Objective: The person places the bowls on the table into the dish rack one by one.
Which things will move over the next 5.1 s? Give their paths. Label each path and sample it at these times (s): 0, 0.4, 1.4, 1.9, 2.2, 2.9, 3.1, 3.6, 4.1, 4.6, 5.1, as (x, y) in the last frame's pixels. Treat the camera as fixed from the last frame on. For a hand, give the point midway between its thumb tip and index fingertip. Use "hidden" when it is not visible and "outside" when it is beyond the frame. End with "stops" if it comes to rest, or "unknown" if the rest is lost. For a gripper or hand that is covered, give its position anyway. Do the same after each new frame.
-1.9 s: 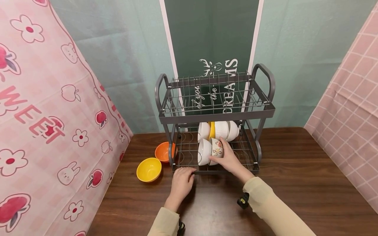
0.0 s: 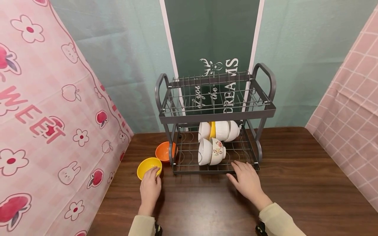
yellow bowl: (149, 168) (149, 169) (147, 171) (145, 170) (144, 167) (146, 160) (149, 159) (158, 158) (169, 157) (183, 157) (200, 163)
left hand: (161, 174) (158, 174) (158, 183) (157, 179) (156, 175) (160, 169) (162, 169) (171, 168) (183, 168) (197, 171) (213, 178)
right hand: (234, 171) (235, 170) (235, 172) (234, 172) (234, 173) (232, 167) (230, 166) (225, 166) (224, 165) (219, 167) (218, 168)

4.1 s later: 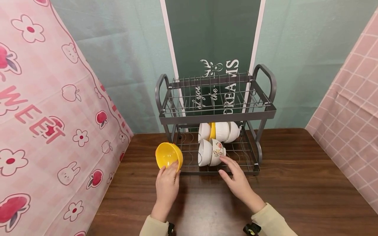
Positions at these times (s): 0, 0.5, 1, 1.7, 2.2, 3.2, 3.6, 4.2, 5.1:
yellow bowl: (169, 157) (183, 158) (200, 164) (207, 168) (210, 170) (225, 157) (235, 151) stops
left hand: (183, 169) (197, 172) (213, 179) (219, 184) (221, 188) (201, 167) (200, 169) stops
right hand: (224, 166) (219, 168) (218, 169) (219, 170) (219, 169) (235, 158) (244, 151) (244, 150) (241, 152)

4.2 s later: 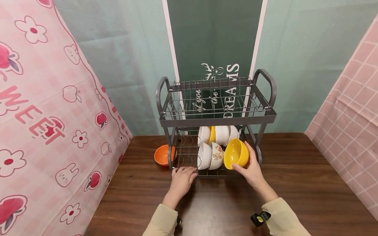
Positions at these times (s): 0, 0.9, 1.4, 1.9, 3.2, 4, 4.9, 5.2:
yellow bowl: (236, 155) (235, 156) (232, 156) (230, 155) stops
right hand: (244, 154) (241, 155) (236, 156) (232, 156) (228, 156) (229, 155) (240, 160) (239, 168)

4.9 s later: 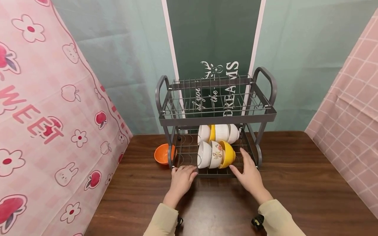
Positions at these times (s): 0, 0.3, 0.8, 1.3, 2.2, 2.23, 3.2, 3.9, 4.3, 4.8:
orange bowl: (164, 154) (164, 154) (164, 154) (164, 152) (161, 155) (161, 155) (156, 154) (154, 151) (159, 151) (176, 150)
left hand: (200, 172) (198, 171) (175, 163) (169, 160) (170, 168) (170, 168) (165, 164) (166, 162) (171, 163) (188, 163)
right hand: (240, 159) (239, 166) (237, 171) (237, 172) (237, 172) (237, 172) (237, 172) (245, 166) (242, 163) (233, 163)

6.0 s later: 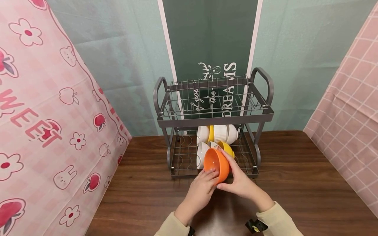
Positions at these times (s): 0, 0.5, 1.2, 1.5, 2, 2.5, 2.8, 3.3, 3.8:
orange bowl: (216, 165) (219, 167) (229, 159) (236, 156) (245, 155) (242, 157) (239, 157) (236, 155) (236, 155)
left hand: (224, 183) (227, 185) (213, 172) (203, 169) (201, 174) stops
right hand: (223, 170) (224, 170) (235, 161) (241, 159) (249, 158) (244, 160) (241, 159) (237, 157) (237, 156)

